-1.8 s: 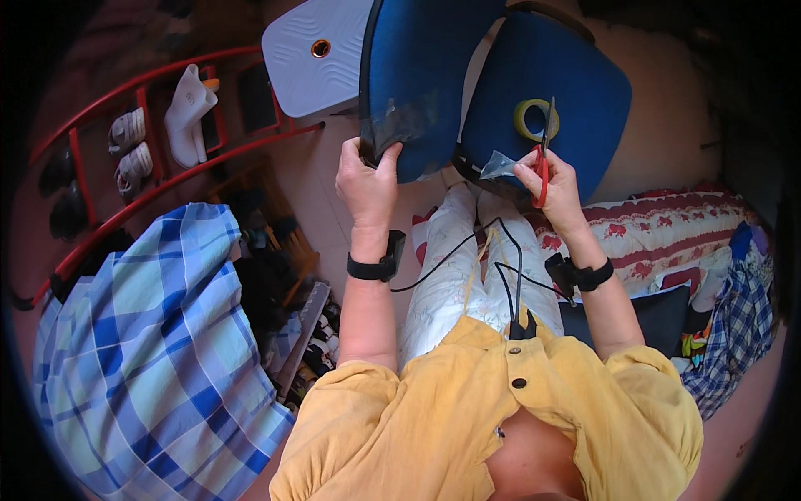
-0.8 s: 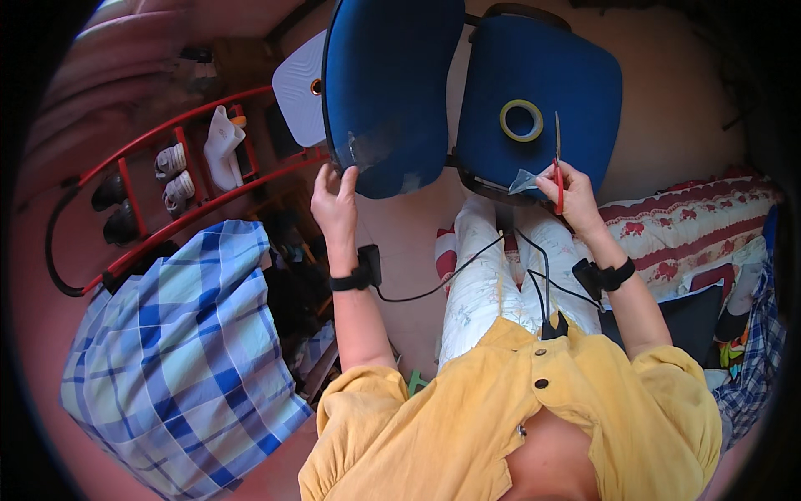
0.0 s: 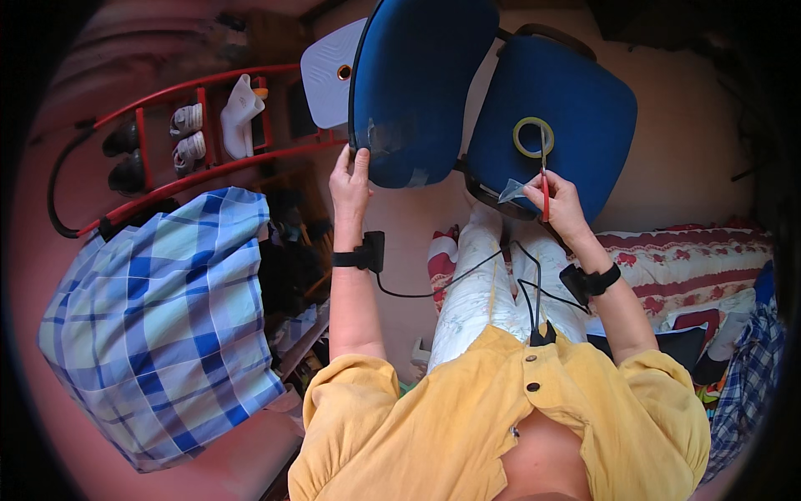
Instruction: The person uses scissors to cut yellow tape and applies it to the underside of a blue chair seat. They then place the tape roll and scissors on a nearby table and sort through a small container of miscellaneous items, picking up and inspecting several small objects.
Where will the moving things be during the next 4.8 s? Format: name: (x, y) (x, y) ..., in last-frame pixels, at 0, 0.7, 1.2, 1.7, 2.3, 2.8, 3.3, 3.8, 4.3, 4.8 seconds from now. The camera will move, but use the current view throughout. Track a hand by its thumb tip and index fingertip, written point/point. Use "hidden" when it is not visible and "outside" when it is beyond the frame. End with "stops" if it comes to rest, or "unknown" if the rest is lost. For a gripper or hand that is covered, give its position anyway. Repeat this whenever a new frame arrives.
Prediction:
red-handled scissors: (544, 182) (572, 174) (563, 155) (635, 160) (646, 172) (700, 178) hidden hidden hidden hidden
yellow tape roll: (533, 137) (533, 137) (533, 137) (533, 137) (525, 137) (617, 124) (735, 97) hidden hidden hidden
scrap of clear tape: (512, 192) (536, 178) (543, 162) (602, 173) (616, 181) (658, 171) (736, 135) hidden hidden hidden
left hand: (365, 150)/(357, 145) (413, 171)/(419, 167) (523, 147)/(538, 149) (582, 167)/(585, 161) (535, 161)/(530, 151) (611, 152)/(609, 132) (732, 118)/(721, 95) unknown
right hand: (525, 188)/(531, 191) (550, 176)/(553, 181) (560, 176)/(564, 160) (616, 177)/(618, 181) (629, 185)/(630, 188) (675, 183)/(672, 182) (743, 141)/(740, 136) unknown

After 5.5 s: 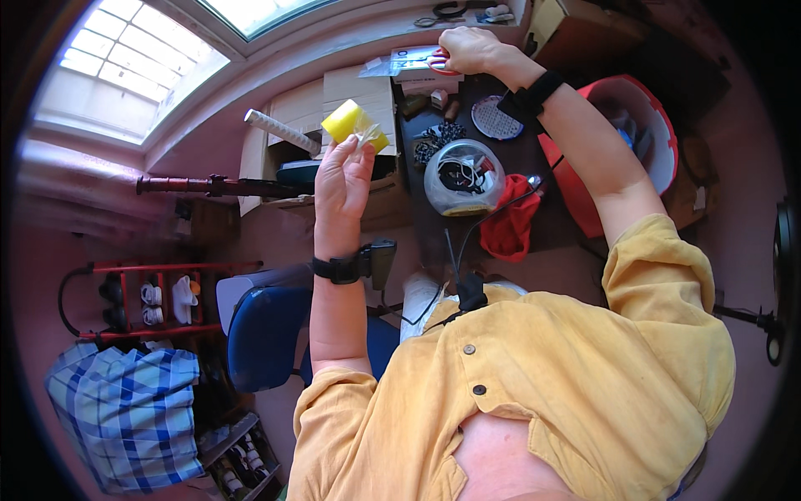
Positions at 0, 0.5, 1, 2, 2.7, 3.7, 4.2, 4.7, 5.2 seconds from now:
yellow tape roll: (352, 127) (362, 97) (366, 92) (379, 91) (381, 87) (392, 90) (431, 115) (476, 159) (493, 186)
scrap of clear tape: (367, 134) (374, 103) (377, 96) hidden hidden hidden hidden hidden hidden
small clear plastic bag: (379, 66) (379, 66) (379, 66) (414, 57) (429, 60) stops
left hand: (349, 139)/(346, 123) (356, 104)/(359, 95) (362, 97)/(367, 90) (377, 93)/(382, 90) (379, 92)/(384, 87) (381, 93)/(387, 87) (415, 118)/(424, 108) (444, 157)/(461, 155) (482, 200)/(484, 175)
right hand: (444, 63)/(449, 52) (446, 65)/(448, 59) (406, 86)/(398, 81) (421, 52)/(419, 55) (413, 28)/(415, 30) (415, 63)/(422, 72) (446, 100)/(440, 112) (476, 179)/(482, 155) (521, 182)/(505, 189)

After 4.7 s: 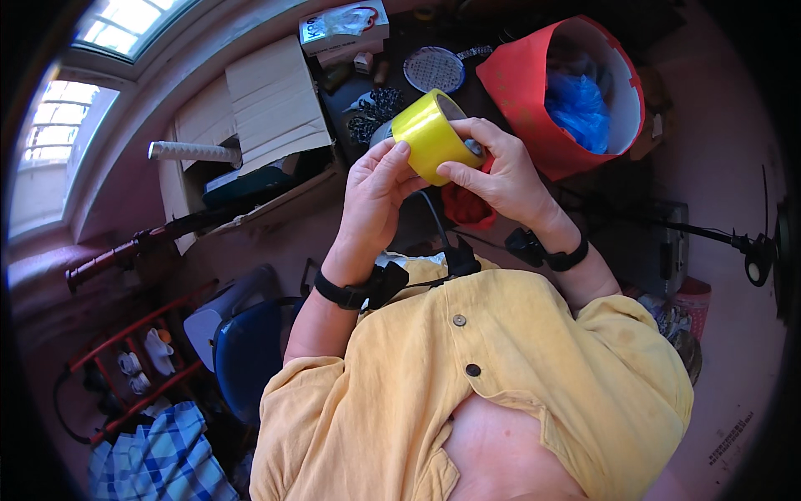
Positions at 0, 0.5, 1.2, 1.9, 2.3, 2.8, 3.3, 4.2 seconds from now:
yellow tape roll: (437, 137) (467, 170) (481, 205) (465, 215) (472, 222) (473, 236) (469, 235) (457, 220)
left hand: (400, 144)/(417, 136) (458, 191)/(450, 156) (482, 225)/(472, 188) (472, 230)/(464, 203) (469, 215)/(466, 197) (470, 213)/(472, 193) (456, 210)/(457, 194) (433, 202)/(431, 187)
right hand: (444, 165)/(444, 132) (502, 163)/(479, 169) (502, 194)/(488, 193) (479, 213)/(490, 210) (484, 212)/(491, 209) (493, 226)/(492, 225) (499, 233)/(490, 228) (493, 238)/(491, 216)

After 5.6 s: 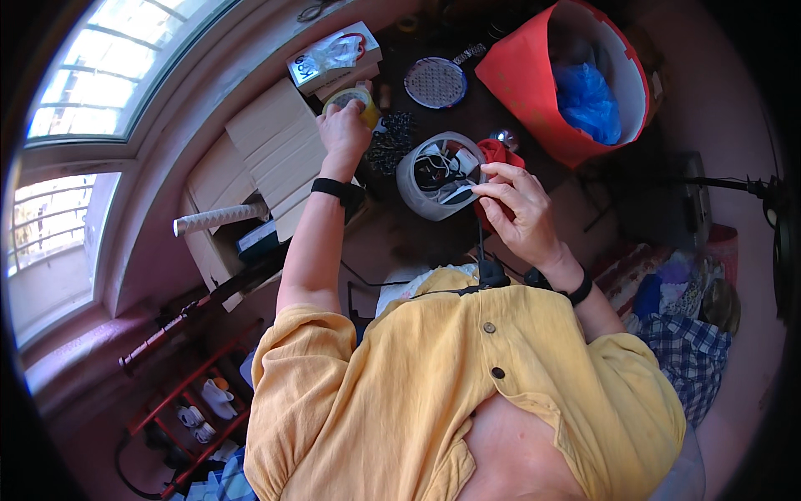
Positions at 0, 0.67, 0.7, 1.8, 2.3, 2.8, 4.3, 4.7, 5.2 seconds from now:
bundle of cables with plastic pouch: (441, 168) (441, 168) (441, 168) (441, 168) (436, 215) hidden (462, 183) (464, 172) (447, 145)
left hand: (361, 120)/(360, 108) (374, 125)/(366, 108) (373, 125)/(365, 107) (443, 255)/(446, 253) (440, 246)/(434, 220) (438, 241)/(431, 213) (448, 225)/(433, 193) (455, 218)/(442, 186) (465, 187)/(451, 164)
right hand: (487, 200)/(483, 189) (506, 202)/(505, 193) (507, 200)/(505, 191) (499, 182)/(495, 165) (456, 236)/(450, 232) (439, 235)/(421, 225) (468, 192)/(455, 173) (477, 162)/(451, 142) (478, 143)/(434, 101)

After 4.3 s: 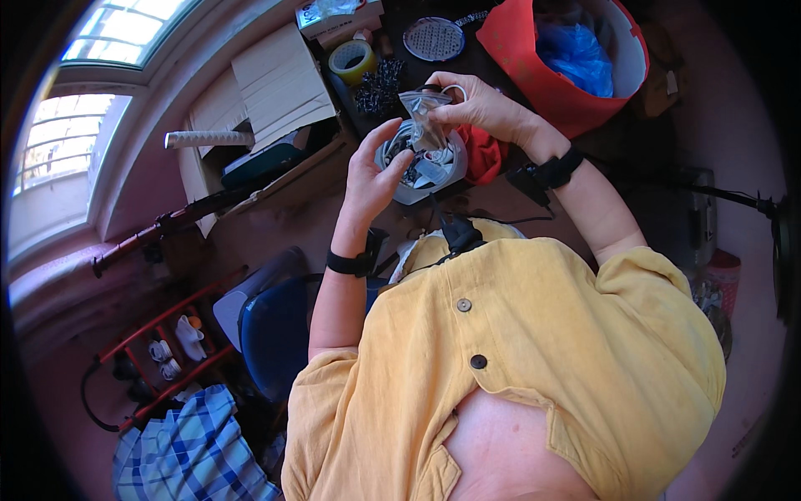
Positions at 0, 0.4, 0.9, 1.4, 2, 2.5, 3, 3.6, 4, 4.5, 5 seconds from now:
bundle of cables with plastic pouch: (428, 110) (424, 92) (403, 59) (407, 65) (422, 75) (418, 84) (422, 78) stops
slim translucent plastic case: hidden hidden hidden hidden (438, 150) (438, 150) (438, 150) (435, 149) (422, 137) (437, 91) (425, 99)
left hand: (412, 154)/(401, 122) (420, 148)/(412, 116) (427, 111)/(418, 91) (389, 61)/(398, 42) (387, 140)/(379, 121) (390, 150)/(387, 134) (389, 140)/(389, 134) stops
right hand: (431, 117)/(422, 101) (433, 79)/(415, 66) (415, 40)/(385, 14) (413, 69)/(389, 26) (424, 71)/(423, 48) (426, 91)/(420, 65) (439, 203)/(422, 181) (436, 192)/(435, 178) (426, 168)/(418, 156) (460, 79)/(449, 69) (436, 80)/(431, 79)

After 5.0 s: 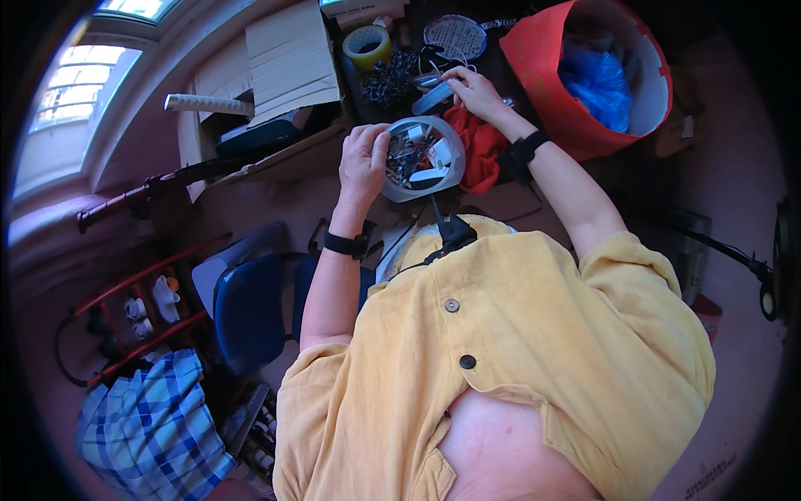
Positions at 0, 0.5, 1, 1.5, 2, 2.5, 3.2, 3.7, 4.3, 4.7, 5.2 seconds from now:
white rounded device with black edge: (429, 175) (429, 175) hidden hidden hidden hidden (437, 155) (471, 78) (431, 84) (431, 99) (442, 108)
left hand: (386, 135)/(389, 129) (386, 134)/(390, 128) (390, 132)/(393, 127) (390, 132)/(393, 127) (390, 132)/(393, 127) (390, 131)/(393, 126) (386, 130)/(393, 123) (400, 118)/(401, 103) (395, 133)/(400, 118) stops
right hand: (449, 80)/(444, 78) (431, 118)/(425, 120) (428, 167)/(422, 161) (432, 186)/(428, 172) (420, 188)/(428, 177) (425, 181)/(427, 172) (425, 155)/(431, 147) (468, 76)/(449, 61) (420, 78)/(420, 70) (426, 98)/(421, 77) (457, 38)/(443, 40)

